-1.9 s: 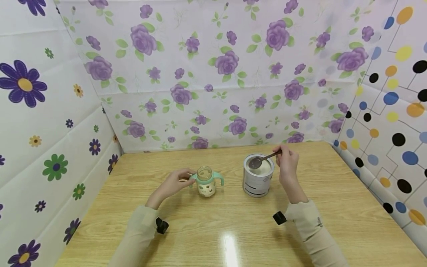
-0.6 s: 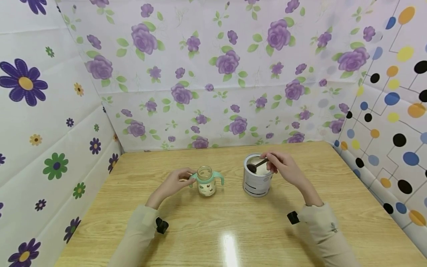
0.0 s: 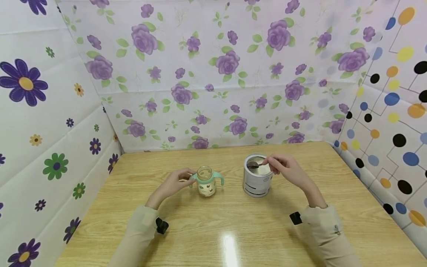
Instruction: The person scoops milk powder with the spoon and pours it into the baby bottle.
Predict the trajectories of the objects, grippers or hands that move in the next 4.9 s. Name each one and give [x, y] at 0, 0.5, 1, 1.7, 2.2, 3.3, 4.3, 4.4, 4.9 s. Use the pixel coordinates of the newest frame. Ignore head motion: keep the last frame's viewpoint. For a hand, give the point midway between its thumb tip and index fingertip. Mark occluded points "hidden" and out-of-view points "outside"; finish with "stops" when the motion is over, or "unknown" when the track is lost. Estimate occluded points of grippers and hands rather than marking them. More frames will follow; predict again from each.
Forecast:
dark brown long-handled spoon: [259, 165] [260, 163] [262, 163] [270, 164] [275, 162] [273, 160] [270, 158] stops
right hand: [263, 161] [263, 162] [265, 162] [271, 157] [280, 152] [286, 151] [283, 150] stops

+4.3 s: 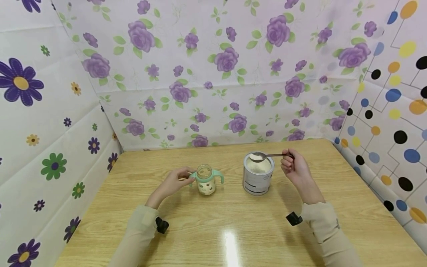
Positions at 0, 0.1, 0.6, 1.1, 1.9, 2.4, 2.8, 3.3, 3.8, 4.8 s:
dark brown long-handled spoon: [270, 156] [270, 155] [268, 155] [266, 155] [264, 155] [261, 156] [259, 156] [257, 156] [255, 157] [250, 158]
right hand: [283, 148] [283, 149] [280, 148] [279, 149] [276, 149] [274, 148] [272, 149] [270, 149] [267, 149] [262, 149]

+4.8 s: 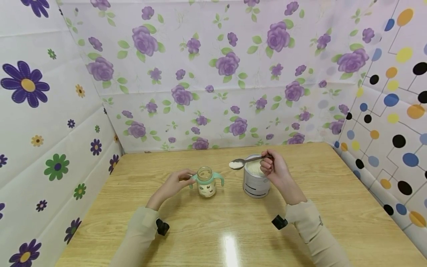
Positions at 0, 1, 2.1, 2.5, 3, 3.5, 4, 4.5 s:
dark brown long-handled spoon: [250, 160] [245, 161] [237, 162] [234, 163] [230, 163] [225, 163] [219, 165] [213, 171]
right hand: [262, 151] [257, 151] [249, 153] [246, 153] [241, 154] [235, 155] [226, 159] [216, 167]

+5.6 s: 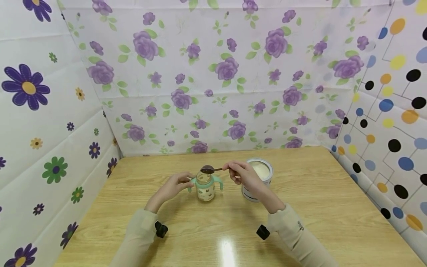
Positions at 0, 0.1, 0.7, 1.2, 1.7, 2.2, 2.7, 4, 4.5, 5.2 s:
dark brown long-handled spoon: [219, 169] [219, 169] [222, 167] [226, 164] [231, 163] [236, 160] [239, 160] [248, 160] [253, 160] [259, 159]
right hand: [223, 165] [223, 165] [228, 162] [234, 159] [238, 158] [243, 155] [246, 154] [255, 154] [262, 153] [268, 152]

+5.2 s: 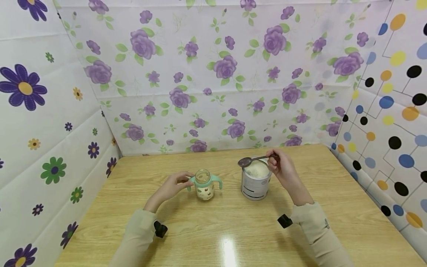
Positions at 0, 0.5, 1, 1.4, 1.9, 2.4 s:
dark brown long-handled spoon: [258, 158] [262, 159] [265, 158] [266, 160] [265, 162] [266, 164]
right hand: [267, 151] [272, 151] [274, 150] [275, 151] [275, 153] [275, 155]

